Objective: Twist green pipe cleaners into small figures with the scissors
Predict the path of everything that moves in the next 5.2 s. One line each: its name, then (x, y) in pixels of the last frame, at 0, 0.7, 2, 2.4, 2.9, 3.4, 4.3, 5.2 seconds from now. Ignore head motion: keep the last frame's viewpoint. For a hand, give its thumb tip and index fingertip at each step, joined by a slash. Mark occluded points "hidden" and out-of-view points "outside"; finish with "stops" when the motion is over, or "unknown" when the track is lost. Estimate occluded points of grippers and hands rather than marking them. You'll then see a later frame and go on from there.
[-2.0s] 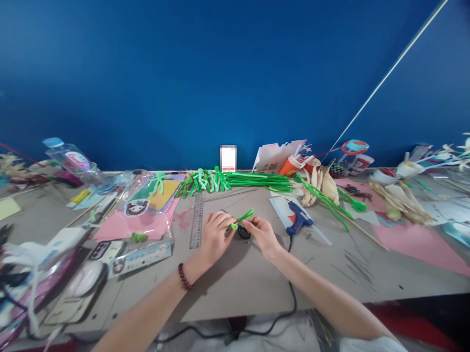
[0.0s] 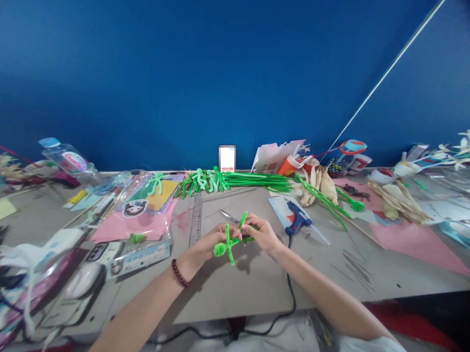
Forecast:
green pipe cleaner figure: (230, 242) (241, 223) (239, 228) (239, 226) (236, 238) (241, 230) (226, 237) (240, 225)
left hand: (250, 232)/(250, 239) (249, 226)/(249, 224) (251, 229)/(251, 223) (249, 225)/(249, 228) (248, 222)/(249, 227) (247, 224)/(237, 205) (246, 221)/(250, 222) (244, 226)/(249, 223)
right hand: (251, 225)/(250, 235) (254, 219)/(252, 223) (255, 219)/(254, 224) (254, 221)/(253, 227) (253, 221)/(253, 228) (256, 218)/(255, 223) (251, 222)/(249, 230) (253, 221)/(254, 231)

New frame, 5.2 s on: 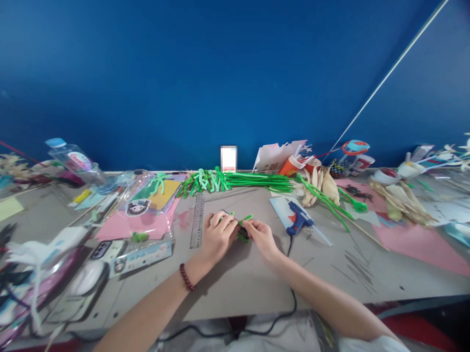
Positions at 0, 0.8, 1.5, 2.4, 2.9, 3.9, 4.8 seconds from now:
green pipe cleaner figure: (241, 225) (234, 232) (239, 225) (233, 241) (238, 235) (245, 221) (233, 242)
left hand: (245, 226)/(250, 223) (251, 227)/(251, 232) (243, 233)/(243, 220) (248, 225)/(249, 233) (248, 220)/(254, 227) (250, 232)/(257, 227) (252, 231)/(249, 239)
right hand: (254, 221)/(255, 230) (254, 222)/(251, 226) (259, 217)/(260, 222) (253, 223)/(254, 228) (255, 219)/(255, 225) (258, 218)/(260, 227) (251, 225)/(252, 230)

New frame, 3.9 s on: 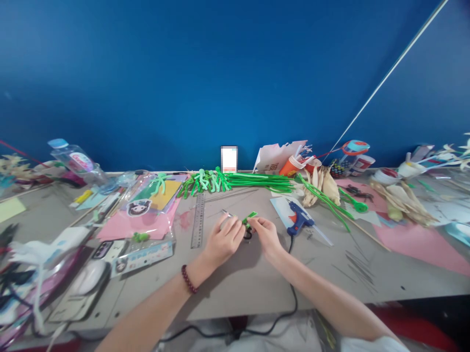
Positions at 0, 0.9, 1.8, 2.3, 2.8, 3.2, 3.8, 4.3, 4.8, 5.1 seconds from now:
green pipe cleaner figure: (246, 221) (233, 242) (236, 231) (234, 244) (241, 231) (241, 226) (232, 243) (236, 239) (237, 251) (242, 233)
left hand: (250, 232)/(257, 227) (253, 231)/(250, 239) (248, 225)/(251, 223) (251, 229)/(248, 235) (250, 225)/(247, 212) (249, 225)/(252, 227) (249, 221)/(255, 235) (256, 227)/(253, 231) (254, 237)/(253, 244) (249, 221)/(248, 214)
right hand: (258, 219)/(261, 227) (252, 225)/(253, 230) (255, 219)/(258, 228) (253, 223)/(253, 232) (259, 216)/(261, 225) (254, 221)/(255, 227) (256, 221)/(260, 230) (254, 221)/(255, 227) (255, 229)/(256, 235) (259, 216)/(260, 221)

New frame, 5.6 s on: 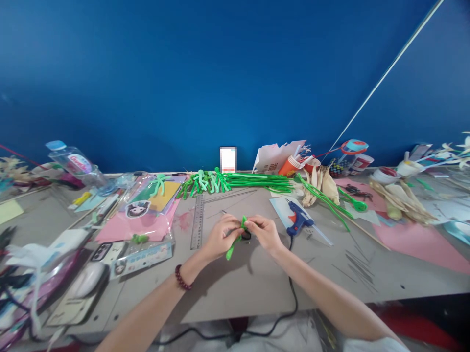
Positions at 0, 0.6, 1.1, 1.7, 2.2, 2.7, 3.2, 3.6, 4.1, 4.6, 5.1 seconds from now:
green pipe cleaner figure: (236, 239) (240, 233) (237, 240) (238, 236) (239, 225) (227, 247) (237, 234) (242, 231) (233, 242) (238, 236) (242, 233)
left hand: (255, 229)/(256, 234) (235, 209)/(253, 222) (253, 225)/(250, 232) (248, 219)/(249, 220) (248, 226)/(250, 225) (253, 228)/(249, 239) (236, 215)/(243, 210) (250, 227)/(252, 225) (254, 227)/(250, 234) (240, 215)/(247, 218) (248, 226)/(250, 223)

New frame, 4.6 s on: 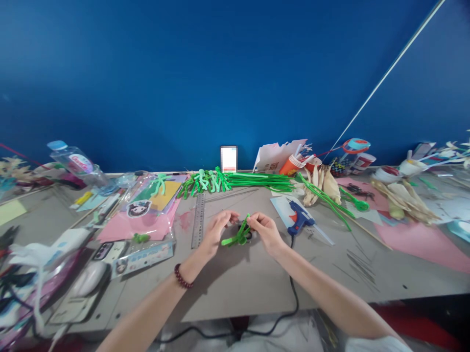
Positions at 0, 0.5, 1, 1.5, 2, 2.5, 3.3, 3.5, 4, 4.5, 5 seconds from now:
green pipe cleaner figure: (239, 236) (242, 232) (235, 243) (227, 246) (232, 246) (221, 250) (242, 233) (238, 242) (233, 254) (244, 233) (237, 227)
left hand: (240, 215)/(247, 218) (249, 225)/(251, 222) (252, 227)/(254, 230) (253, 227)/(251, 232) (253, 225)/(253, 229) (251, 231)/(247, 244) (252, 226)/(251, 225) (251, 225)/(252, 230) (254, 236)/(253, 247) (246, 225)/(246, 217) (249, 226)/(253, 226)
right hand: (257, 218)/(260, 224) (256, 219)/(259, 225) (256, 222)/(258, 222) (255, 222)/(262, 224) (254, 222)/(256, 223) (253, 229)/(254, 229) (256, 219)/(257, 223) (254, 222)/(255, 225) (255, 231)/(255, 233) (260, 215)/(262, 221) (255, 222)/(255, 226)

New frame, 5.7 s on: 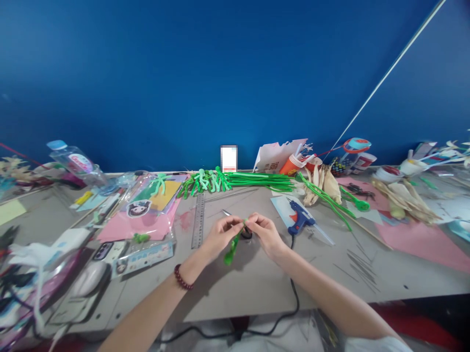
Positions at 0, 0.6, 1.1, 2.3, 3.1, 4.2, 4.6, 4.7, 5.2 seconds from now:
green pipe cleaner figure: (234, 244) (241, 238) (237, 248) (233, 249) (230, 244) (246, 225) (241, 245) (240, 251) (237, 258)
left hand: (255, 224)/(255, 227) (254, 227)/(252, 237) (257, 231)/(255, 235) (254, 226)/(252, 235) (253, 225)/(252, 234) (252, 234)/(257, 225) (251, 227)/(253, 230) (253, 228)/(253, 235) (254, 229)/(256, 240)

